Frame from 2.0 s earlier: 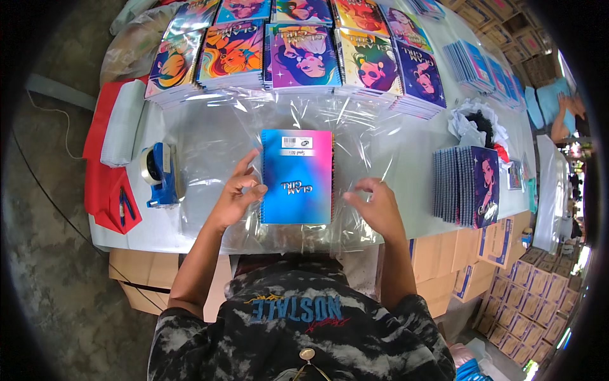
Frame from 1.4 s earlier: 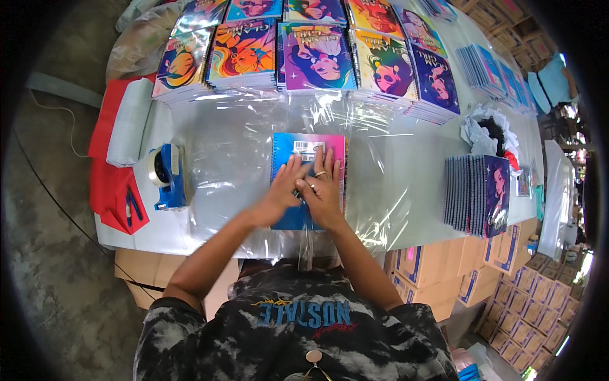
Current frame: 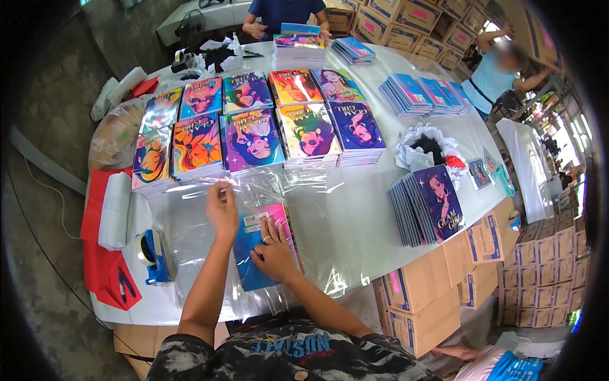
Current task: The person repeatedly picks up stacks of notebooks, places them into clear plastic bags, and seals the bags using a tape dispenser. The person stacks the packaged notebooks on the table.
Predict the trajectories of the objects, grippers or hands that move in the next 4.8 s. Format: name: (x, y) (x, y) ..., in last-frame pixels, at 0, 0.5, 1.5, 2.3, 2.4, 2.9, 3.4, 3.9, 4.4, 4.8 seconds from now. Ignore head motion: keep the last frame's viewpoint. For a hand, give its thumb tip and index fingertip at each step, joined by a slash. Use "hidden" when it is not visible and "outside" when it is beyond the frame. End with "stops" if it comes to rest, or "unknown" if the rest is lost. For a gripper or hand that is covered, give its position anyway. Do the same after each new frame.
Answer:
stack of spiral notebooks: (266, 248) (266, 248) (266, 248) (266, 248) (266, 248) (266, 248) (267, 245) (251, 247) (246, 243) (246, 243)
clear plastic wrapping sheet: (265, 241) (265, 245) (266, 248) (266, 248) (266, 249) (263, 249) (266, 243) (251, 245) (249, 239) (245, 242)
left hand: (235, 190)/(231, 181) (261, 244)/(251, 217) (275, 320)/(280, 313) (154, 266)/(159, 273) (146, 279)/(155, 278) (249, 237)/(239, 243) (245, 240)/(240, 232) (224, 254)/(209, 231) (267, 266)/(245, 233) (218, 225)/(202, 191)
right hand: (252, 254)/(260, 254) (253, 252)/(258, 255) (255, 257)/(262, 261) (264, 255)/(254, 209) (264, 256)/(254, 208) (260, 260)/(252, 204) (278, 232)/(295, 212) (267, 238)/(280, 209) (263, 247)/(269, 219) (251, 260)/(236, 245)

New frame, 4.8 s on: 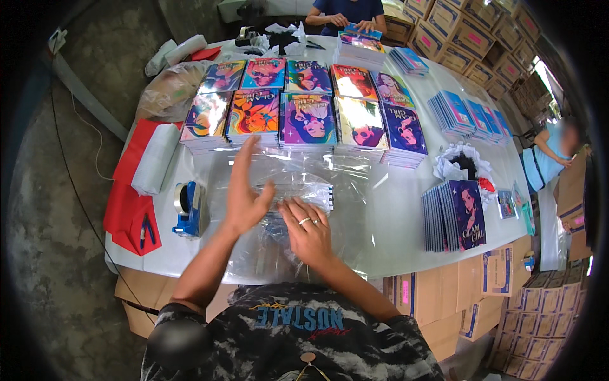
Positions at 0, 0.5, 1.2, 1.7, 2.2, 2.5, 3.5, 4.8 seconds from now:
stack of spiral notebooks: (295, 203) (295, 203) (295, 203) (295, 205) (292, 205) (295, 203) (272, 200) (289, 197)
clear plastic wrapping sheet: (293, 202) (293, 200) (291, 207) (295, 207) (292, 207) (295, 204) (266, 199) (285, 192)
left hand: (273, 179)/(265, 145) (292, 175)/(294, 162) (285, 229)/(298, 220) (198, 210)/(188, 202) (173, 222)/(179, 225) (161, 229)/(163, 232) (284, 236)/(297, 229) (267, 210)/(263, 191)
right hand: (291, 222)/(282, 204) (292, 221)/(281, 206) (303, 220)/(305, 211) (300, 218)/(307, 224) (299, 218)/(307, 224) (299, 216)/(308, 223) (292, 212)/(307, 163) (282, 193)/(283, 169)

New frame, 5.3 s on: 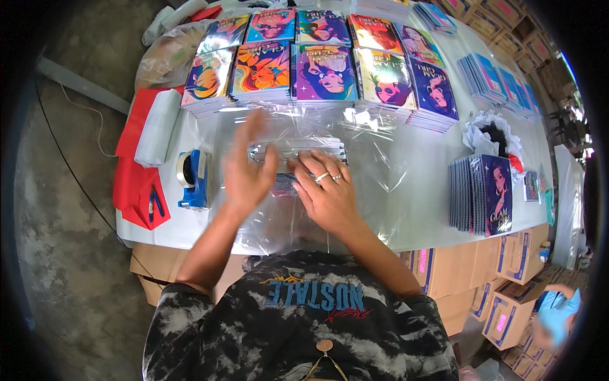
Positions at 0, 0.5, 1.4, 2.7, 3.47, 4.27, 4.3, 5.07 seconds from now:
stack of spiral notebooks: (298, 162) (298, 162) (303, 167) (462, 223) (508, 188) stops
clear plastic wrapping sheet: (298, 162) (307, 165) (296, 172) (468, 225) (508, 188) stops
dark purple notebook: (433, 90) (433, 90) (433, 90) (433, 90) (439, 89) (477, 206) (466, 202) (314, 174)
cream and yellow notebook: (385, 79) (385, 79) (385, 79) (385, 79) (385, 79) (404, 35) (399, 20) (297, 183)
left hand: (279, 148)/(272, 118) (293, 162)/(299, 149) (181, 211)/(190, 207) (429, 185)/(417, 180) (428, 113)/(431, 102) (377, 21)/(378, 20) (365, 15)/(366, 13) (264, 178)/(258, 160)
right hand: (298, 185)/(294, 163) (307, 176)/(307, 160) (314, 173)/(313, 179) (456, 268)/(464, 258) (465, 184)/(480, 172) (491, 249)/(505, 232) (482, 242)/(494, 223) (329, 193)/(333, 179)

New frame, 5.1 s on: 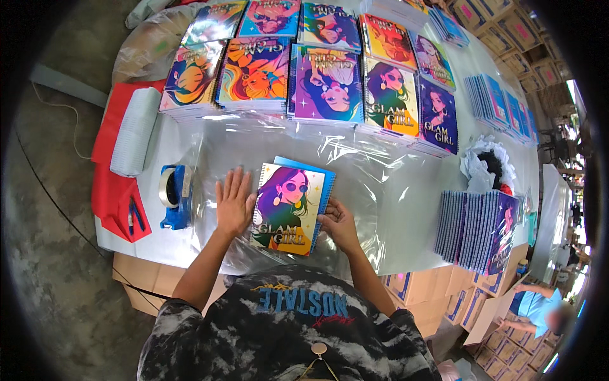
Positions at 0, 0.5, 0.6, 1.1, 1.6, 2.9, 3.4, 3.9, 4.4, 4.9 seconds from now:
orange flower notebook: (254, 70) (254, 70) (254, 69) (298, 207) (298, 211) hidden hidden hidden hidden hidden
violet and teal notebook: (326, 85) (326, 85) (325, 84) (323, 72) (451, 184) hidden hidden hidden hidden hidden
blue and rainbow notebook: (329, 27) (329, 27) (329, 27) (329, 27) (329, 27) (326, 27) (347, 37) (402, 11) (307, 216) (305, 211)
pink and light blue notebook: (270, 19) (270, 19) (270, 19) (270, 19) (270, 19) (270, 19) (282, 11) (249, 10) (200, 148) (359, 214)
green and yellow notebook: (215, 23) (215, 23) (215, 23) (215, 23) (215, 23) (214, 26) (237, 21) (229, 21) hidden hidden
red and orange notebook: (387, 41) (387, 41) (387, 41) (387, 41) (387, 41) (387, 41) (390, 41) (428, 4) (303, 201) hidden
left hand: (252, 195)/(246, 173) (272, 116)/(269, 78) (264, 102)/(265, 70) (296, 243)/(291, 211) (216, 93)/(194, 85) (237, 30)/(228, 18) (297, 29)/(267, 24) (210, 53)/(209, 40) (183, 186)/(182, 192) (254, 216)/(265, 202)
right hand: (320, 216)/(324, 199) (345, 98)/(363, 86) (325, 89)/(357, 72) (341, 57)/(349, 58) (486, 220)/(488, 198) (331, 40)/(363, 25) (366, 46)/(376, 47) (416, 28)/(427, 29) (342, 217)/(340, 215) (361, 218)/(364, 215)

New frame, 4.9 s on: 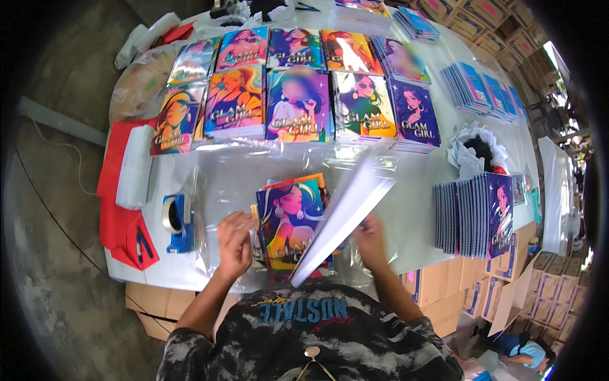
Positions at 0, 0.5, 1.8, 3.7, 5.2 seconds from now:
stack of spiral notebooks: (293, 227) (293, 227) (280, 238) (293, 227) (293, 227)
left hand: (248, 235)/(255, 221) (301, 241)/(297, 217) (260, 256)/(240, 231) (226, 213)/(210, 207) (238, 214)/(233, 222)
right hand: (346, 221)/(349, 218) (423, 76)/(434, 84) (292, 270)/(308, 230) (373, 220)/(385, 218) (389, 211)/(376, 214)

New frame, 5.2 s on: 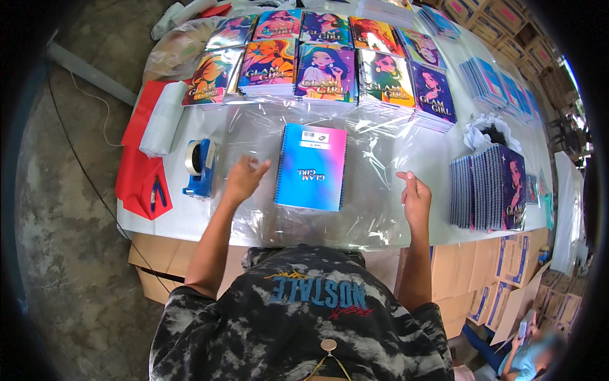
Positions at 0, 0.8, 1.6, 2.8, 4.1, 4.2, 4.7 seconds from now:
stack of spiral notebooks: (311, 167) (311, 167) (311, 167) (311, 167) (318, 179) (319, 182) (302, 175)
clear plastic wrapping sheet: (316, 176) (324, 178) (318, 177) (317, 182) (319, 179) (318, 180) (297, 163)
left hand: (262, 161)/(256, 171) (328, 189)/(325, 186) (303, 99)/(293, 93) (194, 179)/(187, 177) (297, 165)/(287, 152) (287, 166)/(280, 144) (237, 129)/(238, 107)
right hand: (409, 172)/(397, 178) (334, 188)/(333, 198) (312, 192)/(317, 194) (316, 201)/(315, 200) (333, 175)/(352, 153) (341, 178)/(354, 154) (351, 135)/(366, 136)

